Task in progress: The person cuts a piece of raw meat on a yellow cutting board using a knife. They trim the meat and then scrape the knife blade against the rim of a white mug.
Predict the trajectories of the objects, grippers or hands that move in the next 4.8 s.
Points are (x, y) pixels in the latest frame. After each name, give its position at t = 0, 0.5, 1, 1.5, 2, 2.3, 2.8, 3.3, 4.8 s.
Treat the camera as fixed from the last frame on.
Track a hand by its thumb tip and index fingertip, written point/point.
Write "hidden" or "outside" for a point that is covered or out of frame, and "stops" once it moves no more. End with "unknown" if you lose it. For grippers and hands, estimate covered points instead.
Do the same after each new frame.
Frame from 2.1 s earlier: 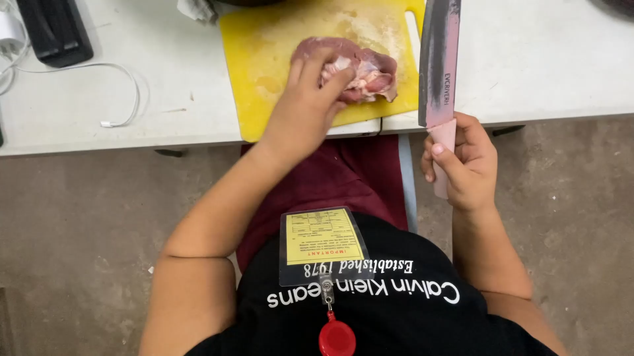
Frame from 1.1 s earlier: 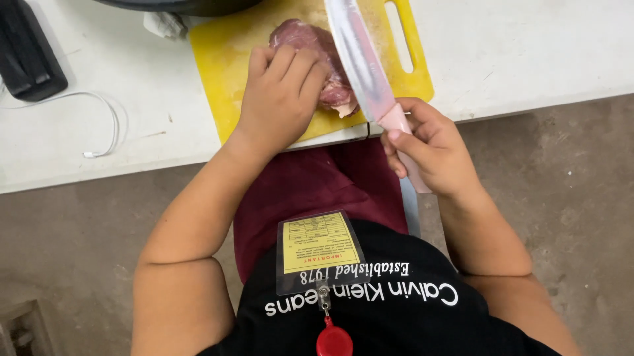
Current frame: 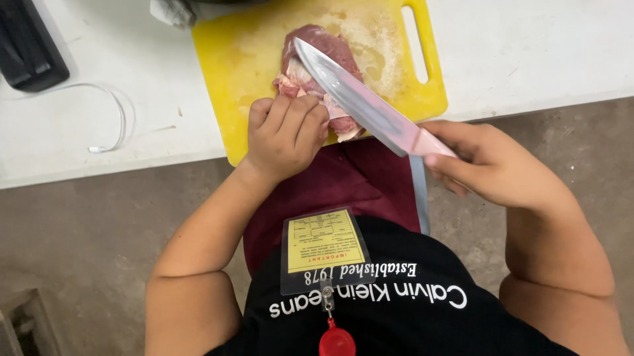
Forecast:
pink-handled kitchen knife: (384, 121) (390, 135) (400, 138) (429, 165) (420, 147) (386, 152) (380, 154) (374, 146) (398, 160)
left hand: (321, 118)/(321, 114) (326, 123)/(325, 118) (327, 122)/(324, 126) (312, 123)/(318, 123) (330, 112)/(325, 119) (316, 108)/(318, 114) (308, 112)/(312, 119) (307, 116)/(311, 124) (303, 123)/(305, 126)
right hand: (428, 160)/(400, 136) (431, 178)/(408, 143) (445, 183)/(415, 150) (485, 213)/(452, 173) (455, 204)/(437, 170) (423, 198)/(407, 169) (418, 199)/(404, 168) (409, 194)/(398, 159) (439, 206)/(413, 172)

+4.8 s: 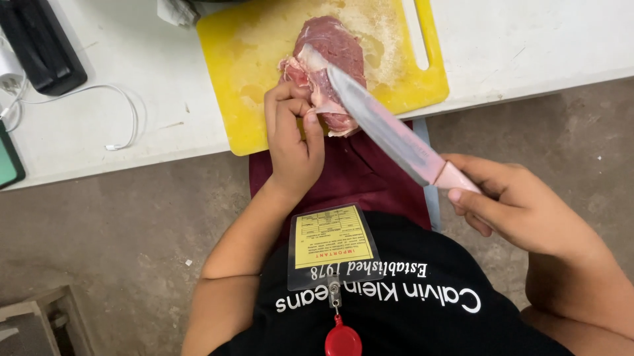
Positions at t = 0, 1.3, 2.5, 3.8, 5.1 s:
piece of raw meat: (326, 72) (322, 60) (332, 57) (351, 54) (342, 53)
pink-handled kitchen knife: (408, 148) (373, 119) (392, 139) (406, 120) (430, 133)
left hand: (307, 111)/(310, 115) (286, 80)/(304, 79) (304, 74)/(315, 73) (323, 57)/(329, 59) (320, 65)/(314, 70)
right hand: (453, 196)/(425, 161) (403, 172)/(389, 140) (428, 187)/(418, 154) (449, 164)/(433, 137) (481, 179)/(459, 148)

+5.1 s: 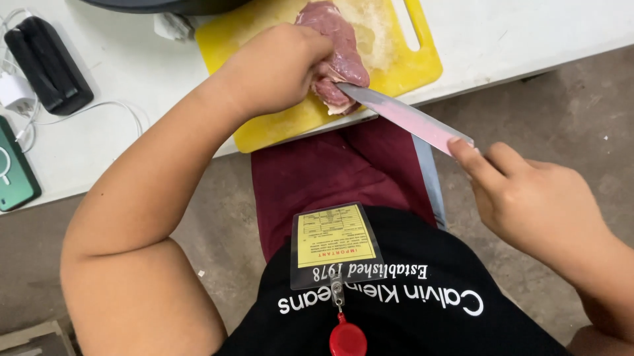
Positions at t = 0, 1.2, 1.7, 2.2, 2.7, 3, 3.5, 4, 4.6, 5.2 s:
piece of raw meat: (335, 54) (331, 51) (325, 63) (332, 66) (329, 67) (332, 66) (332, 70) (332, 72) (331, 69) (328, 68)
pink-handled kitchen knife: (428, 129) (360, 83) (395, 116) (378, 122) (399, 136) (372, 120) (369, 114) (369, 117) (423, 163) (408, 93)
left hand: (313, 67)/(309, 72) (332, 94)/(322, 89) (311, 100)/(307, 109) (314, 105)/(307, 118) (312, 108)/(302, 119) (318, 108)/(306, 118) (315, 105)/(309, 120) (321, 111)/(310, 119) (312, 108)/(301, 115) (307, 88)/(293, 84)
right hand: (483, 174)/(458, 143) (398, 122)/(382, 98) (440, 153)/(418, 126) (418, 156)/(403, 138) (445, 180)/(434, 150) (412, 163)/(401, 133) (408, 160)/(403, 130) (405, 163)/(397, 134) (470, 209)/(456, 180) (436, 148)/(422, 121)

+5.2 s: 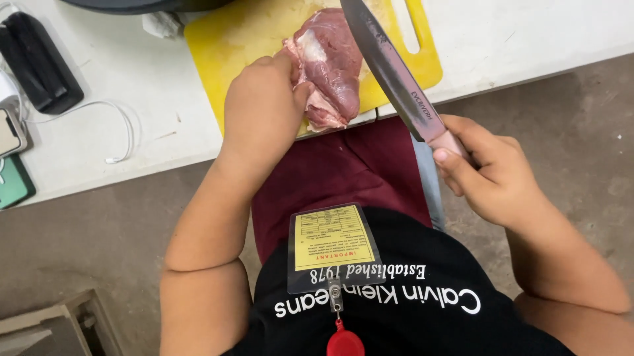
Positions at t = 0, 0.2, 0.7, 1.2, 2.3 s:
pink-handled kitchen knife: (410, 95) (396, 96) (420, 89) (472, 62) (441, 54)
left hand: (306, 88)/(291, 84) (293, 81)/(284, 94) (308, 70)/(292, 96) (302, 71)/(290, 87) (310, 68)/(292, 83)
right hand: (439, 152)/(425, 124) (426, 151)/(413, 125) (459, 135)/(448, 103) (511, 96)/(502, 74) (491, 53)/(468, 49)

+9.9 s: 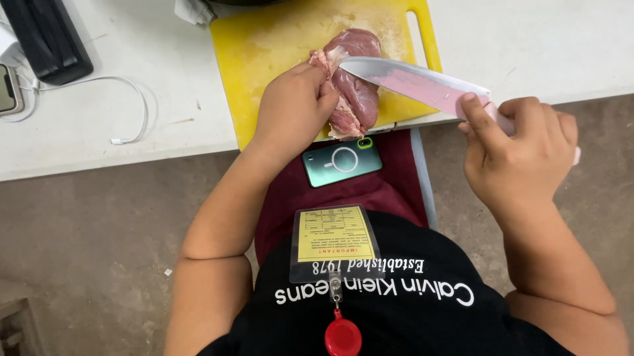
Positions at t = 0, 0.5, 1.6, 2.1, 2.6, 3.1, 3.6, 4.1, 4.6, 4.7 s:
pink-handled kitchen knife: (444, 94) (473, 81) (380, 107) (373, 100) (394, 110) (385, 112) (438, 109) (377, 116) (378, 123) (376, 123)
left hand: (323, 89)/(315, 101) (349, 76)/(327, 57) (337, 66)/(339, 70) (333, 64)/(336, 72) (323, 66)/(328, 75) (325, 65)/(330, 76) (317, 59)/(313, 80) (326, 72)/(321, 95) (319, 75)/(310, 98) (319, 76)/(316, 99)
right hand: (475, 107)/(463, 96) (499, 132)/(489, 99) (413, 143)/(393, 97) (406, 139)/(383, 91) (440, 153)/(413, 108) (425, 160)/(398, 115) (480, 155)/(462, 99) (412, 158)/(395, 107) (413, 164)/(397, 117) (409, 167)/(391, 119)

